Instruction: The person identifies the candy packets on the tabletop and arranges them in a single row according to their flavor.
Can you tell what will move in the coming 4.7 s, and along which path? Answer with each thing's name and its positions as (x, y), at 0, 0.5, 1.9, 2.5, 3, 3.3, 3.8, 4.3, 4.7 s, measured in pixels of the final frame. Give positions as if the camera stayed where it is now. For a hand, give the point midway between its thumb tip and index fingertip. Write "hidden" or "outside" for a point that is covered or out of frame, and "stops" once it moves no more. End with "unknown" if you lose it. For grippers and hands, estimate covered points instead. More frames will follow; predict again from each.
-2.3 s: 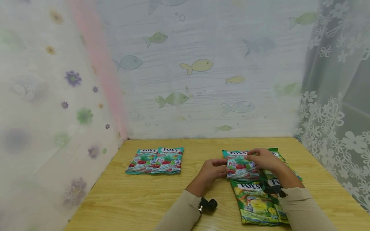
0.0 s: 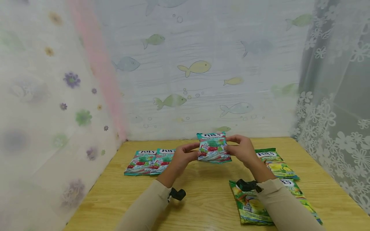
teal Fox's candy packet: (213, 148) (206, 149) (193, 159) stops
left hand: (198, 148) (191, 148) (182, 158) (181, 161) (182, 163) stops
right hand: (224, 143) (215, 144) (201, 155) (200, 158) (199, 160) stops

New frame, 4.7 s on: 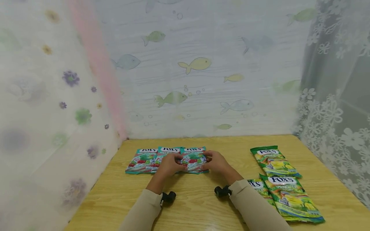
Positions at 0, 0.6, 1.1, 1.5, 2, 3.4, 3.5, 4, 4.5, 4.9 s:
left hand: (184, 162) (186, 160) (196, 157) (209, 158) (218, 159) (255, 160) (259, 161) (260, 158) (261, 158) (263, 157)
right hand: (200, 159) (200, 158) (208, 150) (219, 148) (247, 143) (285, 150) (286, 151) (283, 152) (280, 153) (279, 150)

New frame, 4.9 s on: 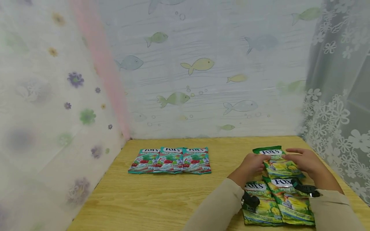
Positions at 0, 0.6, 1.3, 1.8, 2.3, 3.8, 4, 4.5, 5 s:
green and yellow Fox's candy packet: (277, 162) (273, 158) (266, 153) (259, 151) (250, 151) (229, 153) (228, 155) (225, 157) (224, 158)
left hand: (266, 158) (263, 153) (253, 147) (245, 143) (236, 143) (217, 147) (216, 148) (212, 150) (212, 153)
right hand: (282, 152) (279, 148) (272, 144) (266, 141) (257, 142) (238, 148) (237, 149) (235, 151) (233, 153)

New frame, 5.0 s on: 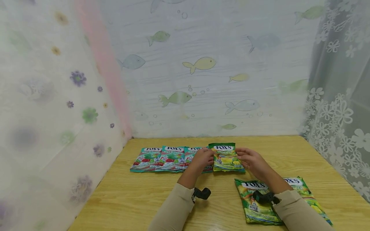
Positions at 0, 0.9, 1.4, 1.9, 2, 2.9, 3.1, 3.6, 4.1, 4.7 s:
left hand: (214, 152) (214, 152) (214, 154) (215, 161) (214, 161) (222, 164) (228, 170) (238, 187) (239, 192) (240, 192)
right hand: (235, 152) (232, 157) (233, 157) (233, 163) (233, 164) (237, 163) (243, 167) (259, 183) (263, 187) (264, 187)

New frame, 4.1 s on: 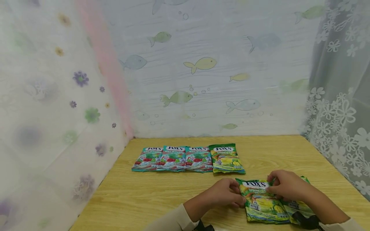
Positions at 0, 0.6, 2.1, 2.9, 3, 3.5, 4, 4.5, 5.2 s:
green and yellow Fox's candy packet: (262, 201) (262, 200) (257, 192) (256, 172) (257, 170) (257, 157) (256, 148) (256, 147) (254, 152)
left hand: (240, 192) (241, 191) (237, 185) (240, 168) (240, 165) (241, 154) (242, 150) (242, 151) (243, 157)
right hand: (264, 186) (265, 186) (262, 182) (262, 164) (262, 162) (263, 152) (266, 144) (266, 145) (263, 151)

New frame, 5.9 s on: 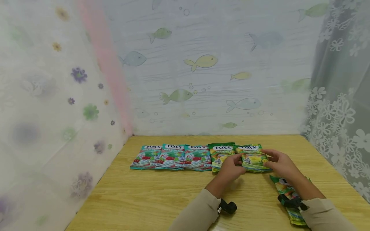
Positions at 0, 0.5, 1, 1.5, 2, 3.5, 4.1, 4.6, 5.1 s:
green and yellow Fox's candy packet: (288, 199) (288, 199) (288, 199) (288, 199) (288, 199) (288, 199) (288, 199) (313, 209) (308, 206)
left hand: (242, 161) (243, 162) (242, 163) (244, 165) (245, 164) (266, 176) (278, 193) (282, 198) unknown
right hand: (259, 156) (260, 158) (260, 156) (260, 158) (260, 158) (297, 165) unknown

